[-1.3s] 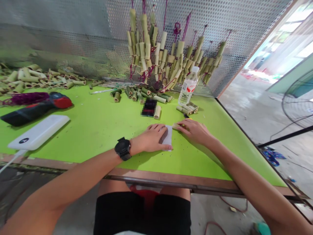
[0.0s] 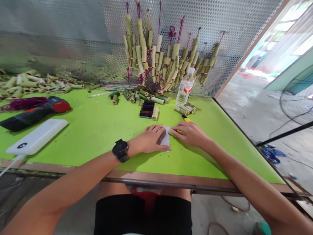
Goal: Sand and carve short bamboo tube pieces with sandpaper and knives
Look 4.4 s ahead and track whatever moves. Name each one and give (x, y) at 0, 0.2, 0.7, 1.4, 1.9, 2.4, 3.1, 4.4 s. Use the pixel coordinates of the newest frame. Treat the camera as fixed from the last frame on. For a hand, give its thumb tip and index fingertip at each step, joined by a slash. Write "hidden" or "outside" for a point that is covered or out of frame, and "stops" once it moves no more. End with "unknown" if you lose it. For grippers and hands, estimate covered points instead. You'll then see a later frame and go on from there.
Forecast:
right hand: (172, 131)/(171, 131) (174, 128)/(173, 129) (174, 129)/(175, 129) (172, 133)/(174, 132) (172, 131)/(175, 131) (169, 137)/(170, 135) stops

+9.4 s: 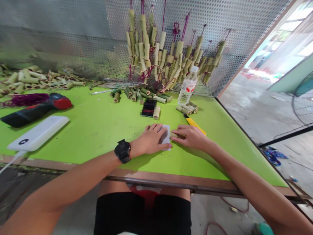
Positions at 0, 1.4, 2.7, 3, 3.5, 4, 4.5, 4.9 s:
short pale green bamboo tube: (175, 136) (175, 136) (175, 137) (175, 137) (175, 135) (175, 137) (177, 131) (181, 129)
right hand: (171, 138)/(169, 134) (171, 139)/(169, 134) (171, 138)/(170, 135) (170, 139)/(169, 135) (171, 137)/(169, 133) (170, 139)/(168, 134) (172, 132)/(173, 134) (182, 122)/(173, 130)

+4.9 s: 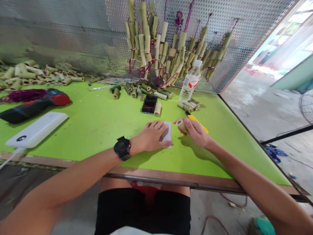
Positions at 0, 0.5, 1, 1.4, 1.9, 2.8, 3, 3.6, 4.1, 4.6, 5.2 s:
short pale green bamboo tube: (182, 126) (182, 128) (182, 130) (181, 132) (180, 134) (177, 134) (177, 132) (172, 133) (172, 135) (172, 132) (175, 130)
left hand: (172, 143)/(168, 128) (172, 143)/(167, 128) (172, 143)/(167, 129) (175, 134)/(173, 125) (176, 132)/(178, 131) (174, 130)/(175, 133) (171, 126)/(170, 130) (173, 145)/(169, 127) (172, 147)/(169, 125) (171, 147)/(170, 124) (172, 147)/(169, 126)
right hand: (184, 119)/(175, 127) (180, 124)/(175, 128) (178, 120)/(176, 130) (176, 121)/(172, 126) (173, 124)/(174, 131) (172, 127)/(170, 128) (173, 130)/(169, 125) (171, 137)/(166, 129) (171, 137)/(169, 133) (170, 133)/(170, 134) (173, 134)/(172, 130)

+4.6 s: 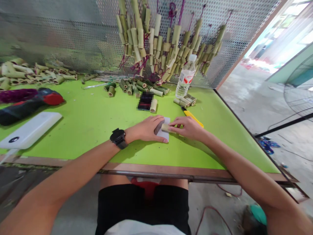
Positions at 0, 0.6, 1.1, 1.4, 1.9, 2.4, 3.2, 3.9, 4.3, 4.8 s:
short pale green bamboo tube: (169, 129) (171, 127) (173, 127) (170, 131) (172, 126) (171, 131) (174, 126) (171, 128) (174, 124) (169, 131)
left hand: (168, 143)/(167, 120) (169, 143)/(166, 123) (168, 135)/(155, 124) (169, 138)/(164, 120) (169, 136)/(163, 119) unknown
right hand: (167, 130)/(167, 130) (169, 130)/(169, 126) (171, 128)/(172, 126) (168, 133)/(169, 130) (169, 130)/(170, 128) (170, 130)/(170, 129) (172, 127)/(174, 126) (170, 130)/(171, 128) (171, 127)/(172, 125) (168, 132)/(169, 130)

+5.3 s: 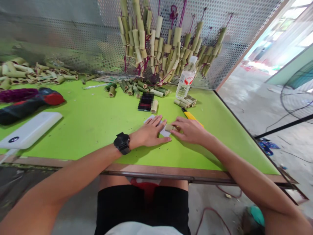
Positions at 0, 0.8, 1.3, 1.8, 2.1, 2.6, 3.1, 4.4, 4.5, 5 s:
small grey-white sandpaper sheet: (162, 128) (167, 135) (167, 135) (167, 135) (167, 135) (167, 135) (167, 135) (167, 135) (167, 135) (155, 124)
left hand: (171, 139)/(165, 121) (171, 127)/(171, 120) (173, 128)/(168, 123) (171, 129)/(169, 123) (171, 130)/(168, 124) (171, 130)/(168, 124) (174, 132)/(172, 125) (172, 127)/(168, 121) (172, 127)/(168, 121) (170, 134)/(162, 121)
right hand: (171, 131)/(171, 128) (172, 119)/(168, 123) (169, 127)/(168, 124) (169, 128)/(170, 125) (171, 129)/(170, 123) (170, 128)/(171, 125) (169, 130)/(170, 124) (170, 125)/(171, 125) (170, 126)/(171, 123) (169, 129)/(168, 127)

